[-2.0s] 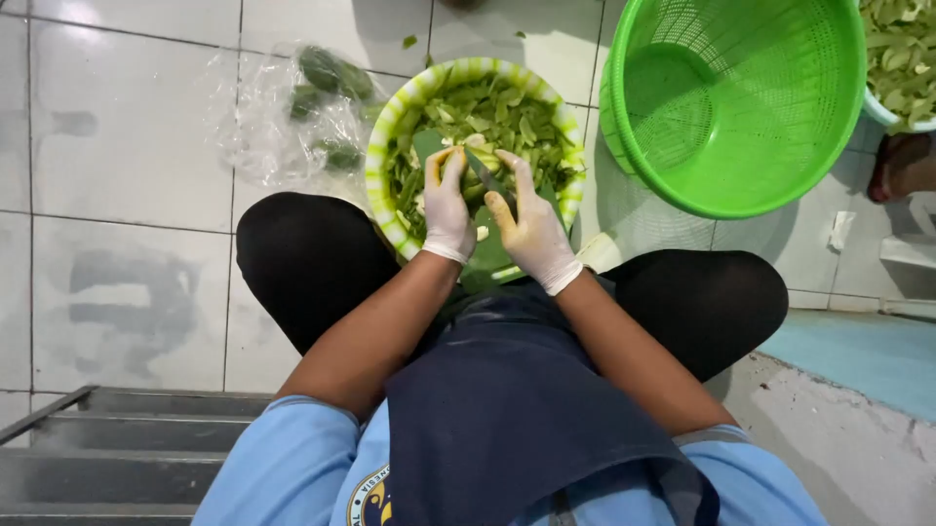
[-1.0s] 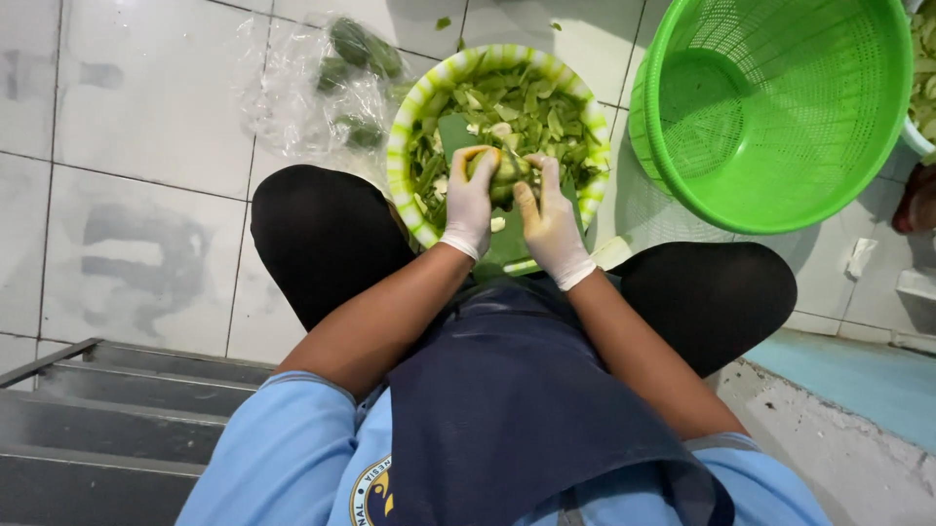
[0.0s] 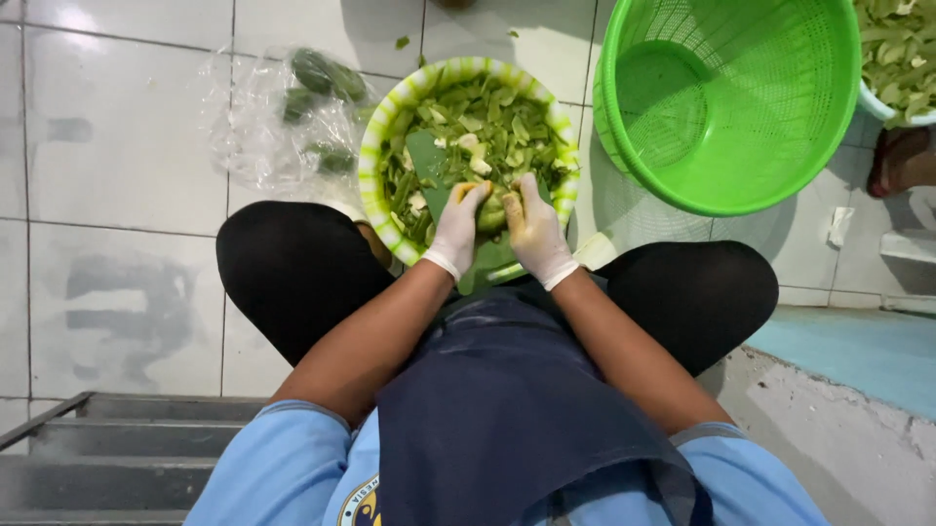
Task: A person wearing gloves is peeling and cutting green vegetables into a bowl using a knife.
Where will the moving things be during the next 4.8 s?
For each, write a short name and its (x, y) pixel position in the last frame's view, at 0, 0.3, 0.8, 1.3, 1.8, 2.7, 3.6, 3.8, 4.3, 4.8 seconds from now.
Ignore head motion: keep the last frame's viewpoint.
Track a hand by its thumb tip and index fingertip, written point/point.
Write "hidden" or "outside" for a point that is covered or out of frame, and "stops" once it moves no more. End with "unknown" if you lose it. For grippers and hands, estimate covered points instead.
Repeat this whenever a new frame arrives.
green chayote: (491, 212) (500, 196) (469, 179) (469, 178) (466, 179) (489, 202) (459, 181) (459, 180) (460, 181) (468, 192)
knife with green handle: (515, 199) (527, 195) (480, 214) (482, 205) (481, 200) (530, 202) (486, 214) (478, 218) (475, 213) (495, 194)
left hand: (491, 183)/(486, 191) (496, 169)/(478, 177) (454, 153)/(460, 169) (446, 158)/(455, 168) (450, 152)/(462, 166) (492, 175)/(490, 178) (433, 148)/(456, 167) (441, 150)/(463, 168) (440, 158)/(463, 166) (454, 154)/(476, 164)
right hand: (508, 197)/(509, 190) (536, 183)/(529, 178) (477, 220)/(480, 177) (479, 218)/(482, 179) (479, 213)/(483, 174) (512, 174)/(510, 178) (484, 225)/(484, 184) (470, 231)/(468, 185) (475, 225)/(474, 185) (491, 200)/(489, 163)

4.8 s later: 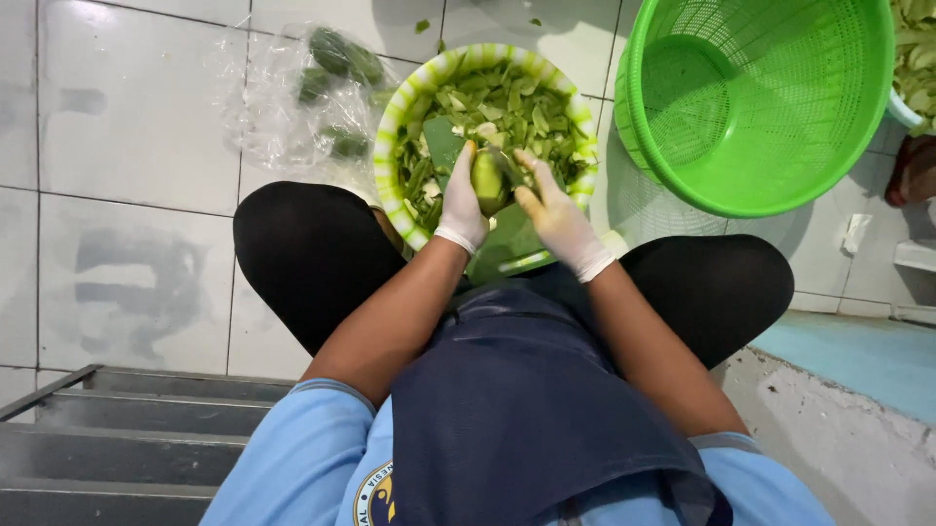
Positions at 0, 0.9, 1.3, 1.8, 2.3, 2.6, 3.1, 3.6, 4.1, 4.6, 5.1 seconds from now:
green chayote: (488, 178) (501, 185) (483, 171) (473, 162) (486, 170) (486, 166) (500, 180) (478, 159) (472, 157) stops
knife with green handle: (518, 181) (527, 181) (527, 188) (499, 200) (503, 194) (508, 194) (555, 203) (507, 194) (498, 196) (495, 199) (492, 189)
left hand: (476, 138)/(497, 149) (500, 148)/(504, 151) (463, 135)/(486, 152) (451, 137)/(476, 145) (463, 144)/(480, 151) (469, 137)/(488, 146) (489, 145)/(504, 162) (460, 136)/(481, 143) (448, 140)/(475, 142) (440, 131)/(479, 136) (445, 127)/(452, 122)
right hand: (514, 187)/(512, 148) (518, 179)/(521, 161) (528, 186)/(526, 163) (493, 212)/(492, 170) (502, 208)/(505, 179) (504, 204)/(506, 167) (551, 173)/(544, 159) (500, 201)/(501, 159) (494, 205)/(495, 157) (490, 209)/(489, 158) (492, 194)/(495, 148)

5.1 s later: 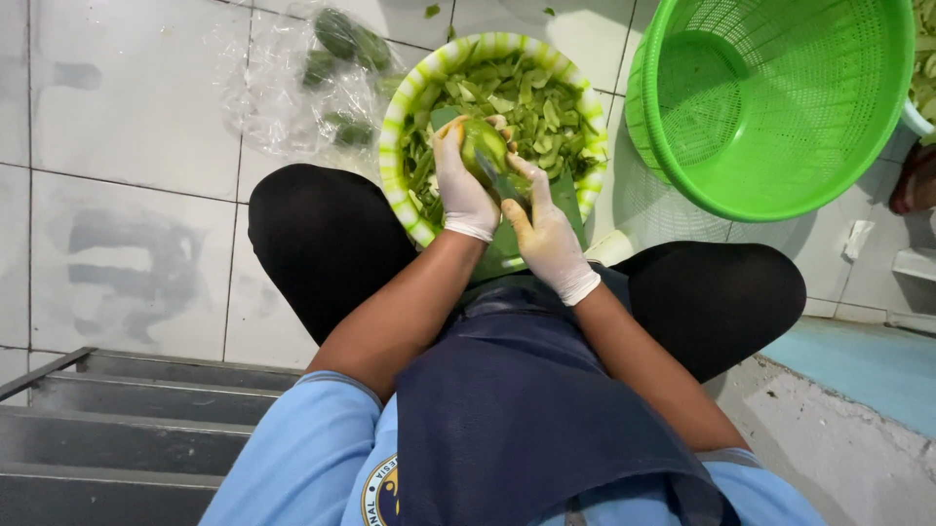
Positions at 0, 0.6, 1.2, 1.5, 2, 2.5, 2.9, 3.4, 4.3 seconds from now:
green chayote: (481, 149) (479, 150) (488, 151) (493, 153) (494, 160) (497, 165) (493, 165) (486, 160) (498, 169)
knife with green handle: (506, 190) (516, 195) (528, 199) (527, 200) (535, 203) (534, 195) (535, 192) (512, 196) (518, 194)
left hand: (459, 123)/(465, 118) (457, 121)/(469, 114) (463, 121)/(488, 117) (470, 121)/(495, 117) (465, 131)/(477, 130) (477, 126)/(491, 132) (476, 130)/(483, 142) (462, 133)/(489, 139) (484, 143)/(504, 152)
right hand: (505, 195)/(511, 147) (525, 187)/(514, 155) (543, 190)/(527, 149) (540, 192)/(530, 147) (542, 185)/(528, 156) (531, 195)/(523, 160) (538, 187)/(529, 166) (500, 200)/(501, 148) (515, 199)/(517, 152)

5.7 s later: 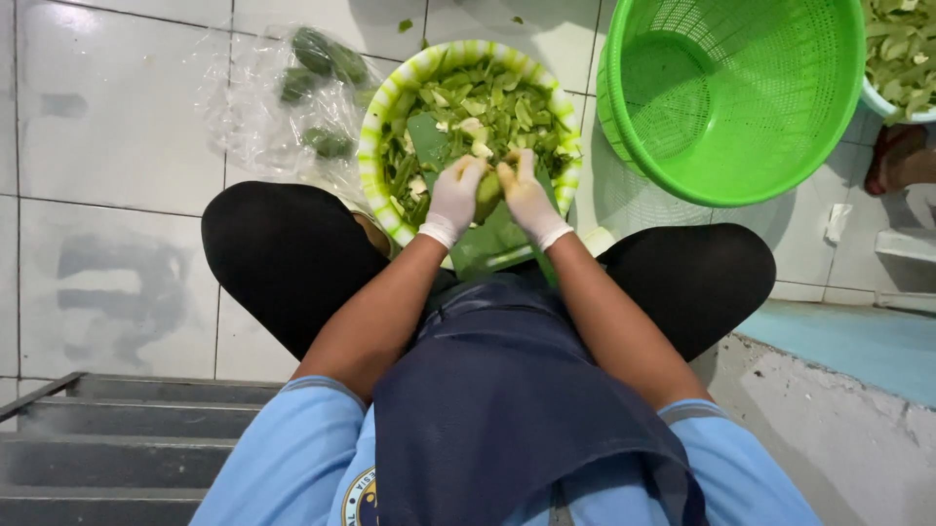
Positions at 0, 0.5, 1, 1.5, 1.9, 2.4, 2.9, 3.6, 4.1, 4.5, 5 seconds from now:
green chayote: (487, 190) (469, 173) (463, 165) (463, 169) (471, 171) (481, 178) (456, 161) (460, 158) (475, 175) (460, 166) (465, 172)
knife with green handle: (515, 178) (526, 190) (477, 181) (469, 175) (492, 168) (511, 173) (504, 178) (472, 182) (495, 165) (476, 181) (476, 182)
left hand: (481, 165)/(488, 173) (451, 135)/(475, 146) (443, 134)/(456, 143) (446, 143)/(452, 161) (460, 139)/(465, 154) (481, 146)/(483, 156) (430, 130)/(442, 144) (439, 135)/(439, 145) (463, 144)/(463, 149) (435, 140)/(440, 156) (444, 147)/(449, 157)
right hand: (498, 160)/(504, 157) (518, 182)/(518, 162) (474, 193)/(474, 153) (470, 186)/(472, 151) (490, 165)/(491, 146) (503, 163)/(500, 156) (505, 181)/(494, 157) (476, 198)/(473, 153) (488, 171)/(495, 152) (479, 193)/(480, 153) (479, 193)/(479, 159)

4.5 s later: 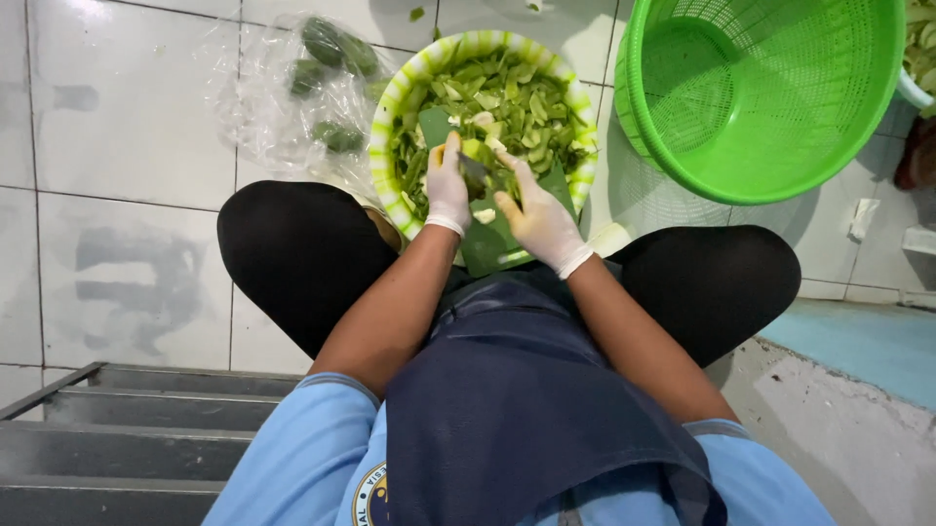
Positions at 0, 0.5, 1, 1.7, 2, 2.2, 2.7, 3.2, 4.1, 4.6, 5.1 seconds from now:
green chayote: (474, 162) (479, 168) (475, 163) (485, 165) (482, 167) (500, 180) (475, 156) (475, 153) (491, 169) (477, 155) (482, 163)
knife with green handle: (491, 181) (491, 182) (492, 173) (523, 167) (507, 171) (534, 167) (493, 188) (486, 187) (499, 165) (486, 181) (484, 173)
left hand: (448, 135)/(453, 151) (458, 142)/(463, 152) (455, 132)/(458, 139) (469, 134)/(473, 148) (464, 133)/(466, 145) (493, 146)/(493, 154) (448, 136)/(468, 148) (459, 129)/(484, 133) (484, 140)/(491, 145) (459, 132)/(479, 142) (471, 148)/(486, 153)
right hand: (495, 195)/(496, 152) (494, 194)/(495, 158) (495, 183)/(496, 147) (517, 172)/(518, 155) (508, 182)/(508, 152) (520, 158)/(524, 146) (497, 197)/(495, 159) (490, 202)/(492, 150) (499, 178)/(511, 151) (487, 191)/(505, 148) (490, 185)/(499, 151)

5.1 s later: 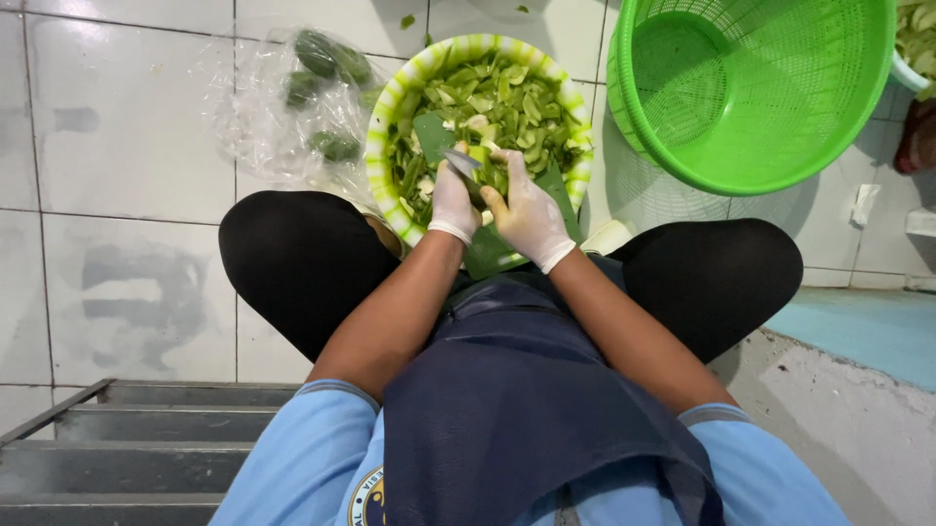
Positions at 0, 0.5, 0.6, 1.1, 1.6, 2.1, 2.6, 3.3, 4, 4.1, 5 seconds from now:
green chayote: (477, 168) (468, 169) (468, 166) (490, 182) (475, 168) (471, 160) (469, 157) (464, 146) (457, 152) (456, 156) (464, 160)
knife with green handle: (478, 178) (484, 178) (484, 173) (511, 157) (496, 178) (485, 191) (483, 192) (479, 187) (485, 185) (488, 187) (497, 195)
left hand: (465, 153)/(480, 157) (451, 131)/(467, 139) (450, 137)/(461, 149) (488, 145)/(493, 155) (456, 137)/(481, 150) (453, 130)/(475, 144) (446, 132)/(469, 141) (447, 108)/(467, 117) (427, 125)/(432, 123) (436, 125)/(445, 132) (442, 121)/(463, 123)
right hand: (484, 189)/(491, 156) (482, 191)/(483, 147) (484, 185)/(483, 139) (501, 161)/(505, 149) (493, 184)/(489, 142) (491, 209)/(486, 160) (488, 208)/(488, 155) (484, 205)/(487, 159) (490, 188)/(482, 159) (492, 186)/(482, 156) (505, 190)/(491, 155)

